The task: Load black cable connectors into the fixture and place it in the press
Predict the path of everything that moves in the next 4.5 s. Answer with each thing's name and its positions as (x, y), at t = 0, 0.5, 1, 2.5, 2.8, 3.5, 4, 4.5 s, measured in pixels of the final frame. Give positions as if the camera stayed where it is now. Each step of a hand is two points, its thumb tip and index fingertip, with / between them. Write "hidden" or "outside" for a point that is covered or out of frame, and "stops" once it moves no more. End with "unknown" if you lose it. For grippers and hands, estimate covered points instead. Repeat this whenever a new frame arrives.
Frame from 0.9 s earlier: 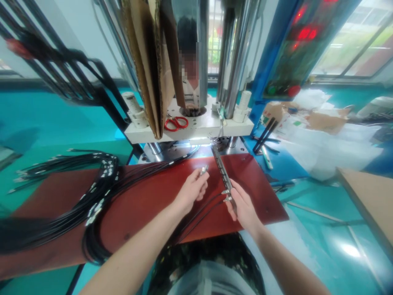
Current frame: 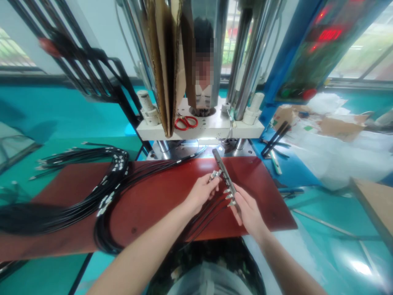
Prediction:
black cable bunch with metal connectors: (203, 215) (204, 213) (201, 212) (202, 213) (201, 213) (198, 215) (194, 215) (193, 215)
left hand: (222, 179)/(221, 183) (223, 182)/(221, 188) (225, 183)/(222, 188) (222, 178)/(216, 182) (220, 178)/(214, 181) (216, 174)/(208, 182) (210, 177)/(205, 178) (208, 175)/(204, 184)

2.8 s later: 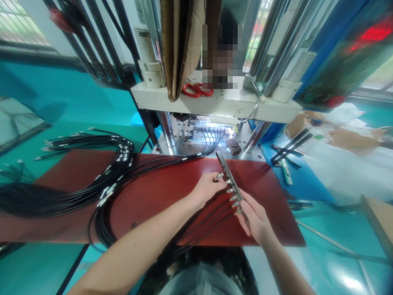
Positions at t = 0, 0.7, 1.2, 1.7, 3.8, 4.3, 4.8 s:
metal fixture bar: (233, 188) (233, 189) (229, 190) (227, 190) (217, 174) stops
black cable bunch with metal connectors: (206, 218) (202, 220) (198, 219) (196, 219) (164, 166) stops
black cable bunch with molded connectors: (169, 163) (169, 163) (169, 163) (169, 163) (203, 148) (212, 154) (229, 176)
metal fixture bar: (212, 126) (212, 126) (212, 126) (212, 126) hidden hidden (227, 154)
left hand: (229, 183)/(222, 186) (225, 178)/(215, 186) (218, 180)/(212, 181) (216, 178)/(211, 187) (203, 157)/(204, 157) (213, 160)/(215, 157) (244, 180)/(246, 190)

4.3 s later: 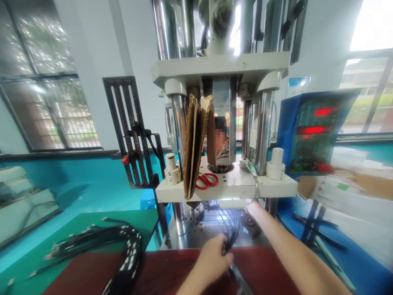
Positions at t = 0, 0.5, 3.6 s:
metal fixture bar: (242, 281) (242, 281) outside
black cable bunch with metal connectors: (172, 275) (172, 275) outside
black cable bunch with molded connectors: (227, 244) (256, 294) outside
metal fixture bar: hidden (245, 244) (281, 286)
left hand: (230, 256)/(231, 249) outside unknown
right hand: (238, 191)/(237, 196) (268, 229)/(268, 235) outside

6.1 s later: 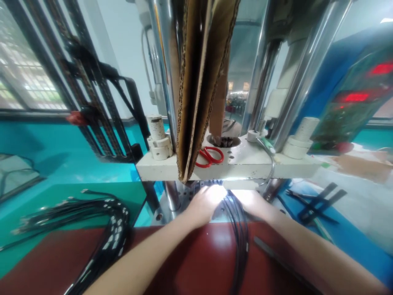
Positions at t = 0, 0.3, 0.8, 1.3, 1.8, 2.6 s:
left hand: (213, 205)/(225, 194) (211, 200)/(222, 193) (214, 200)/(224, 189) (212, 196)/(221, 184) (212, 195)/(221, 183) (212, 194)/(223, 179)

